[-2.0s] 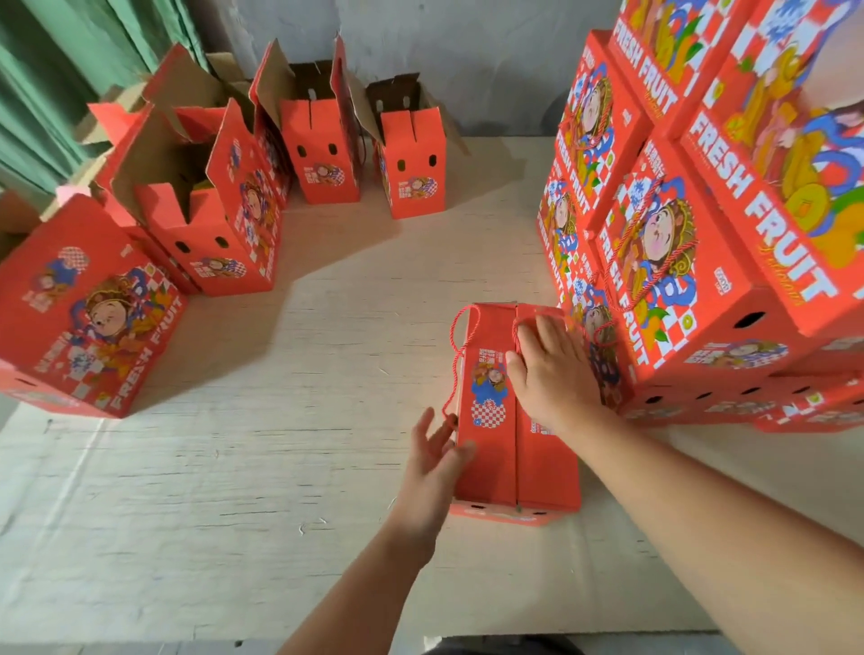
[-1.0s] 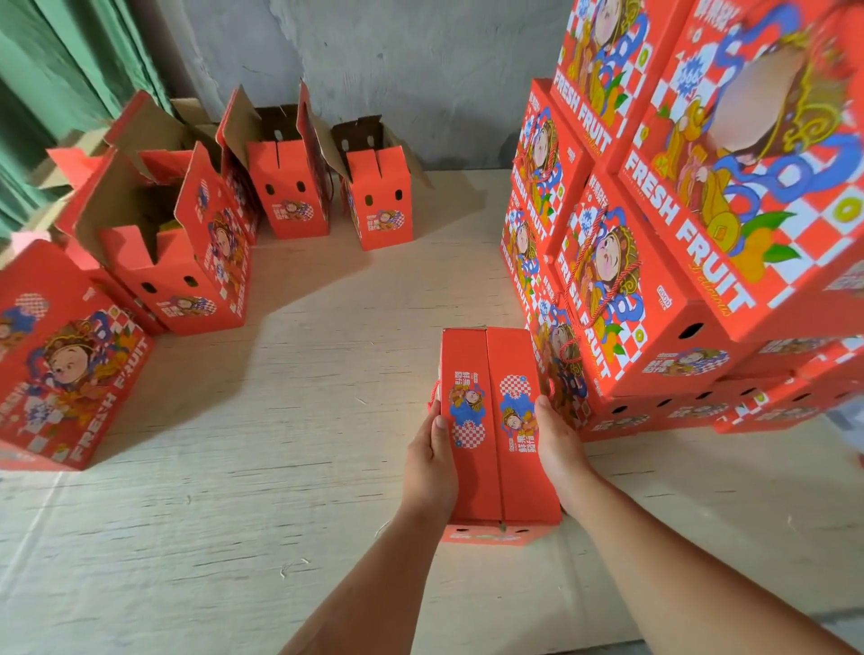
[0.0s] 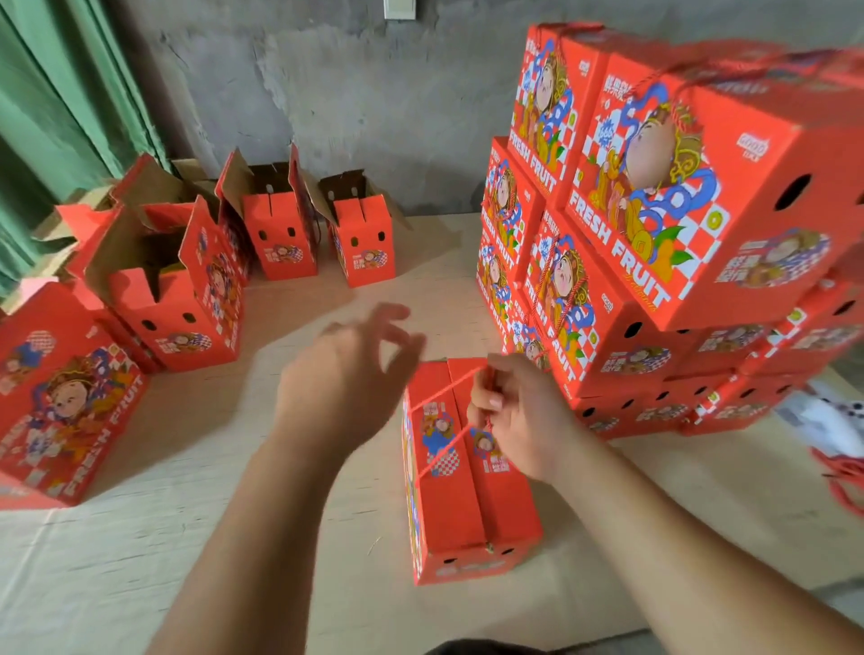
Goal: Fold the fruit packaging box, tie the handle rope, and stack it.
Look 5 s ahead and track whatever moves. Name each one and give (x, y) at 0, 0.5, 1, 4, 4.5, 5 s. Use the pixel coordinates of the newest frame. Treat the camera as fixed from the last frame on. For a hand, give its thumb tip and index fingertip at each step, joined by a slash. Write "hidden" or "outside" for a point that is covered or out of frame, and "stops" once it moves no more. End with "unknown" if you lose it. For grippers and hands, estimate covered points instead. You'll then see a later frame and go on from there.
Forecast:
red fruit gift box with rope handles: (468, 470) (472, 453) (475, 454) (479, 331) (466, 280) (469, 269)
left hand: (422, 334)/(411, 313) (478, 570)/(482, 496) (454, 501)/(441, 457) unknown
right hand: (478, 364)/(477, 388) (468, 351)/(450, 361) (477, 351)/(465, 366) (488, 372)/(472, 330) (471, 312)/(456, 280) (418, 279)/(427, 246)

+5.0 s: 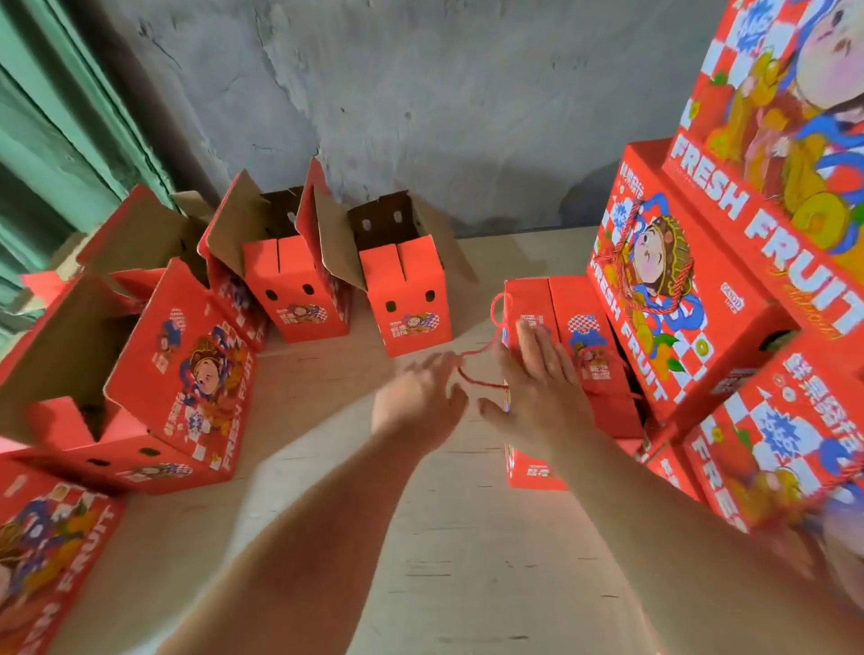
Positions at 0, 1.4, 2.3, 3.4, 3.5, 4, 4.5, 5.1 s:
red fruit gift box with rope handles: (570, 375) (561, 395) stops
red fruit gift box with rope handles: (402, 281) (387, 548) outside outside outside outside outside outside
left hand: (457, 387)/(463, 358) outside outside outside outside outside outside outside
right hand: (482, 403)/(499, 338) outside outside outside outside outside outside outside

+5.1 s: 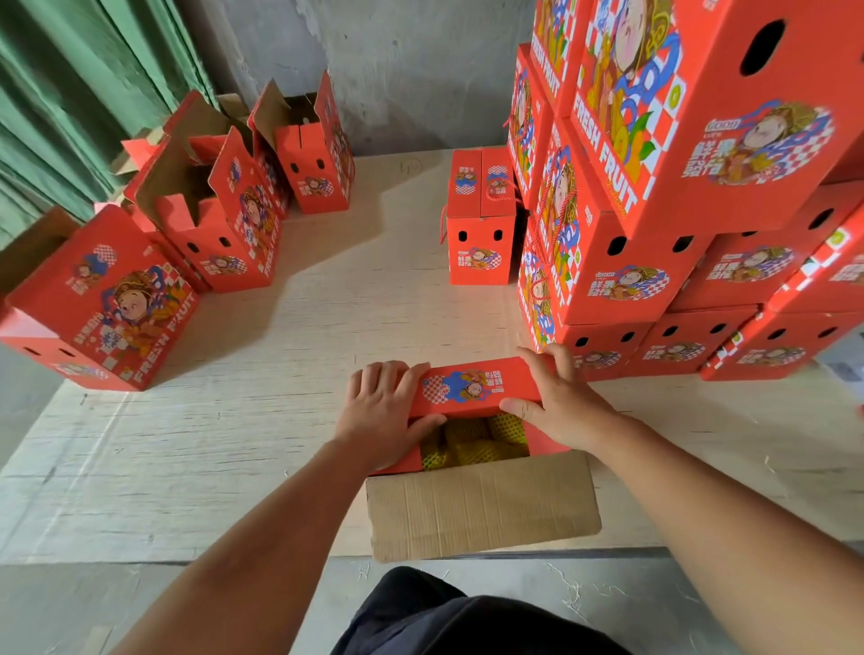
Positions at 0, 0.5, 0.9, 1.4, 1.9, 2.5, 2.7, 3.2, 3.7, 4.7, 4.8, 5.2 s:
red fruit gift box with rope handles: (473, 439) (475, 443) (468, 434) (464, 427) stops
left hand: (444, 413)/(420, 363) (438, 392)/(423, 363) (409, 369)/(422, 367) (458, 482)/(427, 410) (461, 472)/(422, 412) (469, 462)/(420, 396) (430, 415)/(405, 384) (418, 402)/(431, 368) (439, 407)/(444, 356) (424, 406)/(431, 362) (426, 402)/(432, 359) (445, 412)/(431, 372)
right hand: (503, 400)/(521, 350) (591, 484)/(565, 410) (536, 425)/(540, 396) (491, 465)/(521, 390) (486, 465)/(522, 399) (486, 470)/(504, 386) (487, 458)/(511, 383) (499, 403)/(519, 403) (502, 438)/(516, 405) (498, 409)/(513, 386) (499, 409)/(514, 391) (499, 404)/(503, 360)

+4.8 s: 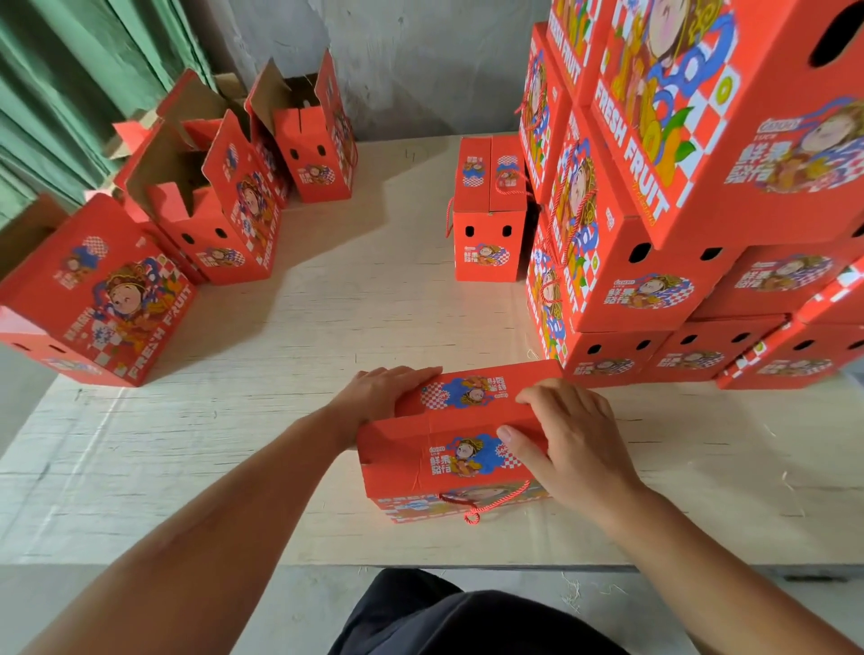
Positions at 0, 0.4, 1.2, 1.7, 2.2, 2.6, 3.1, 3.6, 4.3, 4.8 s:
red fruit gift box with rope handles: (462, 439) (466, 438) (465, 441) (467, 441) (469, 447) (485, 446) (493, 451) stops
left hand: (429, 413)/(435, 365) (449, 426)/(434, 381) (483, 492)/(431, 415) (421, 406)/(407, 380) (466, 450)/(417, 394) (435, 476)/(470, 409) (467, 495)/(451, 407) (455, 462)/(427, 401) (430, 400)/(408, 349) (443, 404)/(428, 357)
right hand: (506, 426)/(523, 405) (507, 419)/(512, 370) (510, 424)/(523, 403) (505, 422)/(579, 400) (460, 410)/(485, 361) (492, 376)/(467, 340) (495, 448)/(507, 376) (500, 429)/(500, 376) (498, 430)/(499, 371) (492, 431)/(488, 373)

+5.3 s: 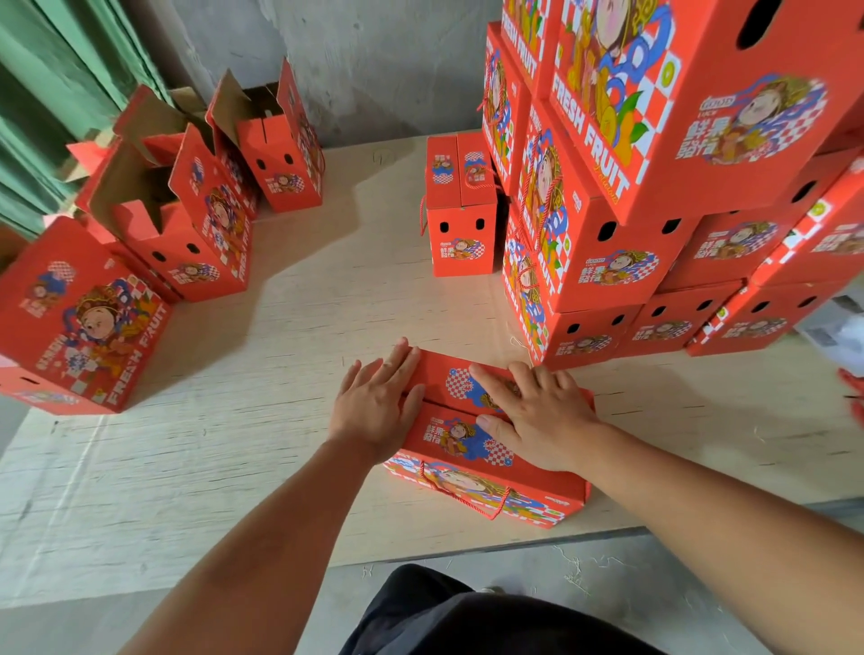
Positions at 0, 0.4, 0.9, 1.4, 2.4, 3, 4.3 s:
red fruit gift box with rope handles: (486, 435) (484, 433) (476, 431) (479, 433) (466, 440) (480, 397) (490, 392)
left hand: (419, 383)/(414, 347) (426, 391)/(406, 347) (412, 379)/(387, 362) (406, 372)/(399, 371) (403, 398)/(417, 387) (380, 358)/(387, 350) (436, 395)/(424, 373)
right hand: (483, 415)/(478, 360) (541, 415)/(544, 371) (534, 411)/(549, 381) (527, 395)/(546, 392) (497, 419)/(482, 420) (473, 210)/(445, 241) (477, 278)/(466, 282)

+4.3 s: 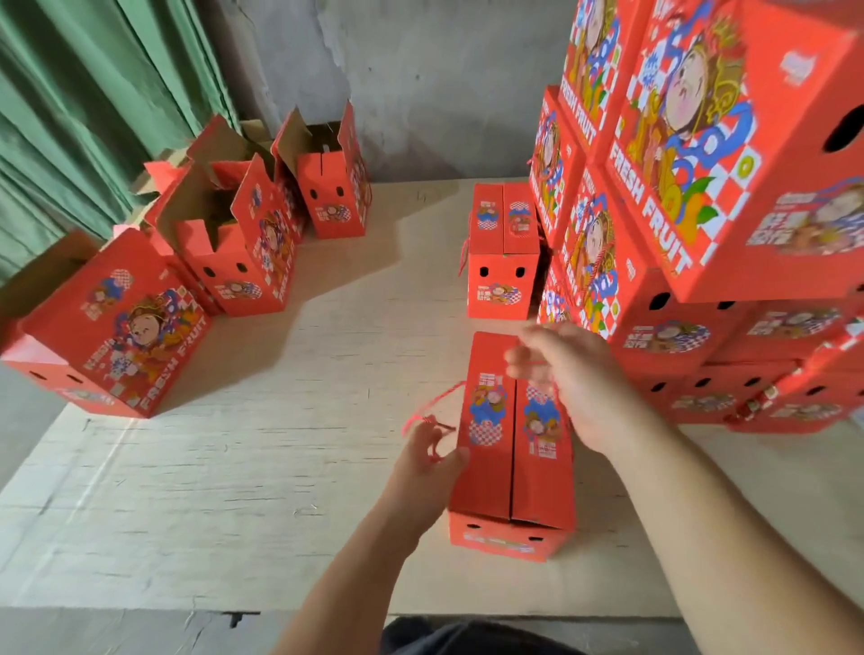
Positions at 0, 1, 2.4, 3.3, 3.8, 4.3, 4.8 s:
red fruit gift box with rope handles: (514, 443) (502, 195) (518, 187) stops
red fruit gift box with rope handles: (108, 325) (108, 325) (108, 325) (186, 339) (433, 432) (432, 444) (431, 444)
left hand: (468, 448)/(457, 423) (446, 167)/(425, 106) (205, 294)/(213, 278) (163, 348)/(176, 354) (393, 452)/(390, 433) (315, 407)/(367, 421) (323, 415)/(355, 412)
right hand: (524, 336)/(512, 338) (493, 150)/(514, 120) (228, 318)/(212, 266) (203, 328)/(196, 337) (416, 469)/(434, 421) (489, 437)/(492, 397) (495, 393)/(508, 380)

